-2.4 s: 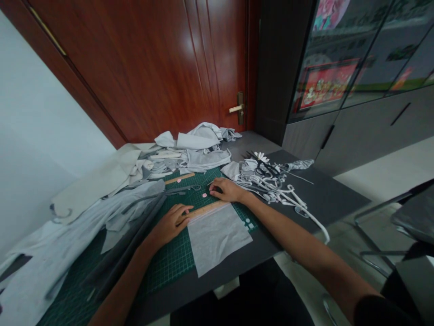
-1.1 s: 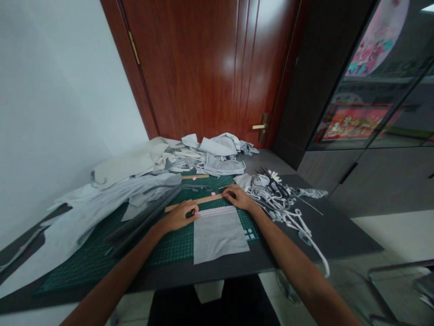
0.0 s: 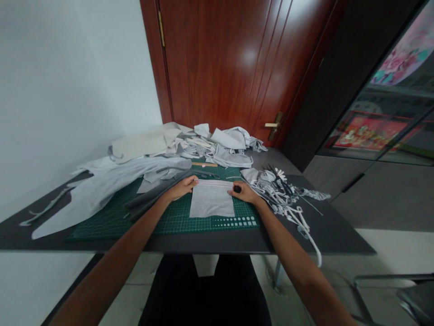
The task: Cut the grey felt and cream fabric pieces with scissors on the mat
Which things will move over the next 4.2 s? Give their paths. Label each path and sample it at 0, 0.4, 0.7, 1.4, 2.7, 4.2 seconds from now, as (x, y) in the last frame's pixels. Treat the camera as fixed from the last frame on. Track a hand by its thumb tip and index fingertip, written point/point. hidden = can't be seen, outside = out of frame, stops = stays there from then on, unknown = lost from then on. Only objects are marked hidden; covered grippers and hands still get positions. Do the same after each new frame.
grey felt square: (212, 199) (212, 199) (212, 198) (211, 200) (204, 196) (204, 204)
black tailor's scissors: (279, 177) (279, 177) (279, 177) (279, 177) (278, 176) (299, 167)
right hand: (229, 192)/(234, 193) (228, 191)/(234, 193) (228, 190)/(234, 192) (224, 188)/(227, 189) (281, 184)/(286, 186) (285, 175)/(288, 174)

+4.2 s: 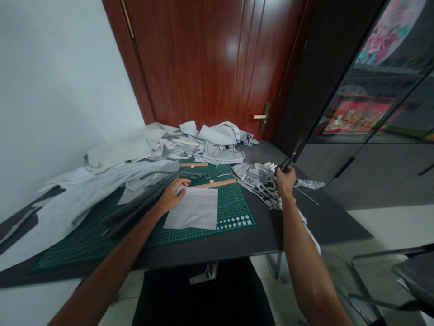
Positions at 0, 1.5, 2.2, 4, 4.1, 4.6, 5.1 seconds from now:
black tailor's scissors: (291, 158) (212, 167) (209, 173) (210, 171) (210, 171) (228, 161) (223, 166)
cream fabric piece: (126, 149) (126, 149) (126, 149) hidden (136, 142) (159, 161) (169, 172)
left hand: (185, 189)/(190, 183) (176, 175)/(179, 177) (174, 173)/(175, 172) unknown
right hand: (278, 167)/(281, 166) (221, 184)/(222, 176) (222, 189)/(220, 180) (222, 187)/(221, 180) (222, 187)/(221, 180) (226, 179)/(229, 176) (225, 185)/(229, 182)

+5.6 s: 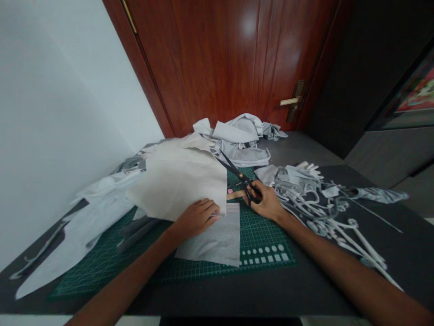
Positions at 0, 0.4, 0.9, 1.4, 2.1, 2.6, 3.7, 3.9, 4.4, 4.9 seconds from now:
black tailor's scissors: (241, 176) (239, 180) (237, 189) (235, 190) (233, 193) stops
cream fabric piece: (182, 179) (178, 177) (167, 176) (166, 177) (168, 177) (169, 178) (170, 178) stops
left hand: (218, 215)/(218, 215) (205, 191)/(205, 200) (198, 188)/(202, 197) (201, 190)/(204, 198) (204, 192)/(205, 202) (205, 193)/(204, 203) (207, 195)/(209, 201) (207, 196)/(204, 207) stops
right hand: (246, 198)/(251, 194) (248, 202)/(250, 194) (254, 206)/(250, 195) (252, 204)/(248, 194) (250, 206)/(248, 200) (251, 207)/(249, 203) (251, 207)/(248, 199) (249, 207)/(249, 202) (250, 207)/(251, 206) (251, 208)/(251, 206)

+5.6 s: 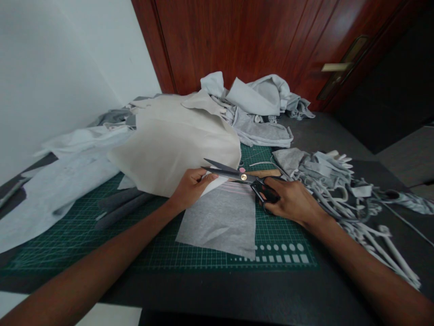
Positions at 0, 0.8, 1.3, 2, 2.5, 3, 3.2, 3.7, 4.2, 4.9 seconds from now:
left hand: (216, 175)/(204, 188) (218, 178)/(208, 191) (218, 178)/(207, 192) (218, 181)/(210, 193) (216, 178)/(214, 185) (215, 177)/(201, 191) (215, 175)/(200, 190) (216, 174)/(202, 188) (215, 175)/(208, 186) (214, 175)/(210, 184)
right hand: (266, 196)/(265, 193) (266, 199)/(264, 192) (267, 199)/(264, 191) (264, 199)/(262, 191) (263, 197)/(262, 190) (261, 196)/(261, 190) (260, 196)/(260, 192) (260, 197)/(258, 193) (259, 199)/(257, 191) (259, 203)/(258, 193)

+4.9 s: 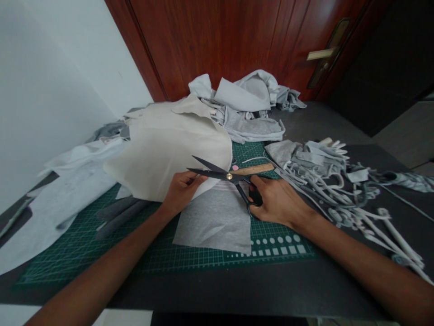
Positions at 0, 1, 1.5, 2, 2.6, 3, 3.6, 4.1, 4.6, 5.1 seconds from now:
left hand: (206, 176)/(204, 185) (207, 179)/(205, 188) (207, 180)/(208, 187) (210, 181)/(209, 188) (209, 180)/(210, 187) (209, 181)/(211, 186) (209, 179)/(207, 188) (210, 177)/(210, 183) (208, 172)/(207, 181) (196, 165)/(201, 171)
right hand: (254, 199)/(252, 189) (254, 199)/(252, 195) (252, 201)/(251, 189) (253, 202)/(252, 191) (255, 203)/(251, 195) (254, 202)/(251, 194) (256, 202)/(253, 197) (252, 204)/(249, 200) (256, 197)/(254, 191) (256, 197)/(255, 192)

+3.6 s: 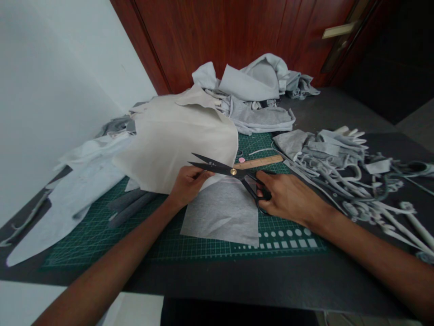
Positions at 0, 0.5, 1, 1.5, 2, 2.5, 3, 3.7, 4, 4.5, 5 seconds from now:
black tailor's scissors: (233, 171) (232, 170) (239, 164) (241, 166) (241, 167) (241, 167) (241, 167) (239, 167) (239, 167) (239, 167) (236, 171)
cream fabric piece: (177, 141) (178, 141) (178, 141) (173, 141) (171, 142) stops
left hand: (214, 171)/(212, 180) (215, 169)/(215, 175) (213, 163)/(212, 173) (200, 157)/(206, 163) (200, 158)/(204, 167) (200, 159)/(201, 173) (197, 157)/(204, 166) (202, 161)/(207, 168) (207, 164)/(211, 169) (207, 163)/(212, 167) (211, 170)/(217, 175)

